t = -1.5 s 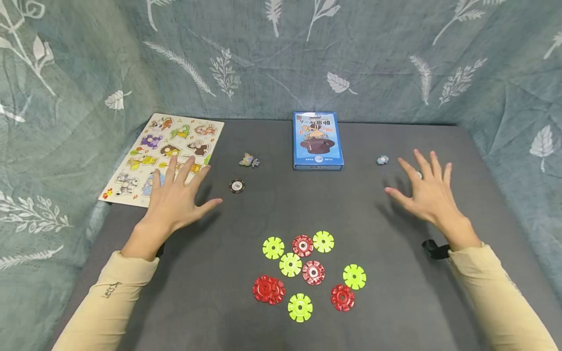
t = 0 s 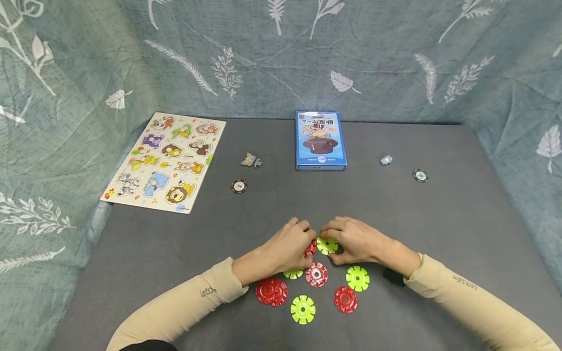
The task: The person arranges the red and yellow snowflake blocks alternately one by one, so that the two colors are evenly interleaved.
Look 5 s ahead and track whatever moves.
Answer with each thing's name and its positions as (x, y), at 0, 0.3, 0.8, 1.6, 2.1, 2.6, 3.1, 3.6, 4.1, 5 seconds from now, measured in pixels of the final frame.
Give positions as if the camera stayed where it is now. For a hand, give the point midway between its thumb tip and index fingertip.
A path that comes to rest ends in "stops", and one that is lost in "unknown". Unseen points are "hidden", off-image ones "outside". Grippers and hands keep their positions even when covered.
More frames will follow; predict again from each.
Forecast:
red snowflake block: (310, 247) (284, 225) (242, 211) (239, 212) (239, 212) (239, 211) (240, 212) hidden hidden hidden
yellow snowflake block: (328, 244) (327, 243) (327, 244) (315, 225) (266, 209) (258, 209) stops
left hand: (299, 246) (275, 224) (235, 212) (234, 211) (232, 213) (233, 211) (236, 211) (250, 208) stops
right hand: (313, 244) (312, 244) (310, 243) (299, 225) (253, 208) (245, 207) (244, 208) (260, 203) (285, 209) (300, 275)

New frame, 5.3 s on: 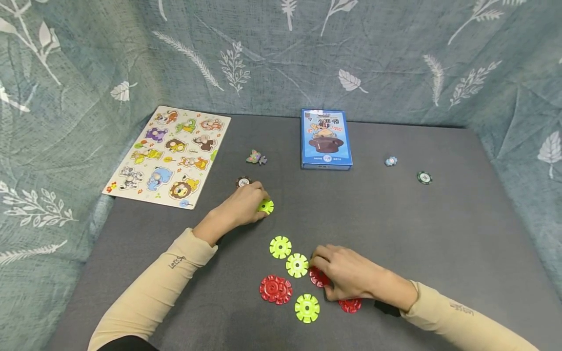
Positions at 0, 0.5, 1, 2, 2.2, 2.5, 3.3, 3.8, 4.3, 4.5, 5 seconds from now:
red snowflake block: (320, 275) (316, 234) (286, 208) stops
yellow snowflake block: (361, 279) (361, 279) (361, 279) (361, 279) (361, 279) (361, 279) (361, 279) (362, 278) (355, 252) (337, 227) (306, 205)
left hand: (259, 206) (259, 206) (257, 206) (262, 205) (267, 204) (276, 206) stops
right hand: (306, 272) (302, 232) (272, 205) (269, 205) (271, 205) (290, 211) (347, 274) (350, 276) (340, 250) (323, 227) (293, 205)

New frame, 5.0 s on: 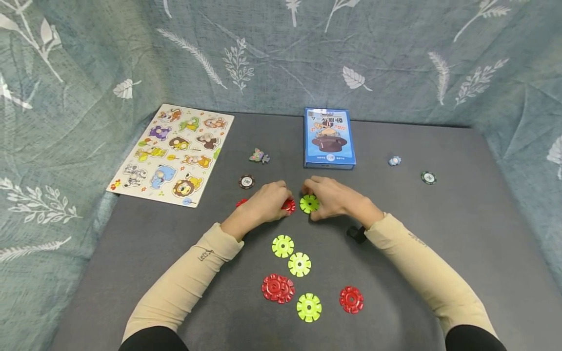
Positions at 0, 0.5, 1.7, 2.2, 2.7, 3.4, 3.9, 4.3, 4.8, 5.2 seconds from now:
red snowflake block: (351, 299) (351, 299) (351, 299) (351, 299) (351, 299) (351, 299) (351, 299) (349, 299) (352, 298) (358, 289)
left hand: (280, 206) (280, 206) (282, 205) (281, 206) (281, 206) (280, 206) (280, 206) (281, 205) (291, 204) (299, 205)
right hand: (296, 204) (292, 204) (291, 203) (299, 209) (309, 234) (333, 290) (338, 296) (336, 296) (337, 293) (341, 283)

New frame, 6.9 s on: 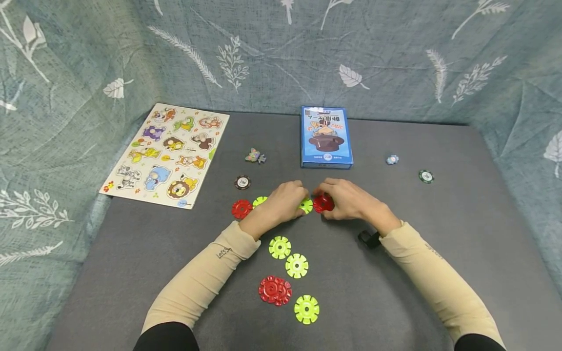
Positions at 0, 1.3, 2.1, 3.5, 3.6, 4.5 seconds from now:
yellow snowflake block: (306, 309) (306, 309) (306, 312) (347, 245) (353, 234) (344, 204)
right hand: (306, 203) (301, 228) (294, 312) (332, 245) (337, 235) (327, 204)

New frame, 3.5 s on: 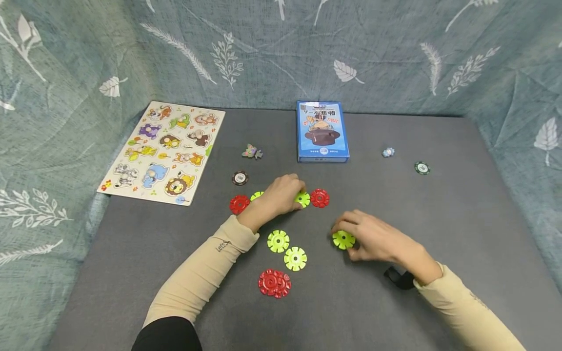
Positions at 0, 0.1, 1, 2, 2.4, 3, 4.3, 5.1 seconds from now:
yellow snowflake block: (343, 238) (349, 227) (341, 198) stops
right hand: (329, 239) (334, 229) (323, 198) (321, 200) (317, 206) (292, 241) (259, 283) (267, 284)

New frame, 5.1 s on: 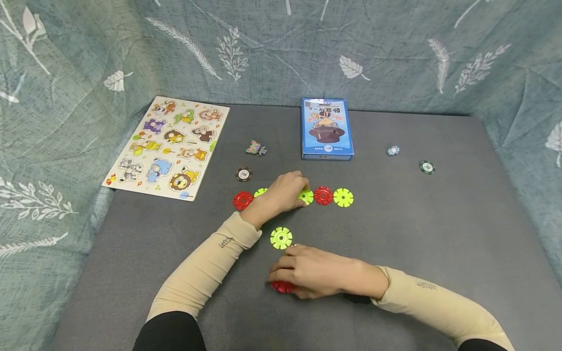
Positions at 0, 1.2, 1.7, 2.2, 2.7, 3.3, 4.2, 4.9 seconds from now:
red snowflake block: hidden (367, 208) (366, 196) (362, 196) stops
right hand: (270, 281) (350, 208) (348, 195) (345, 195) (345, 195) (342, 198) (299, 235) (286, 251)

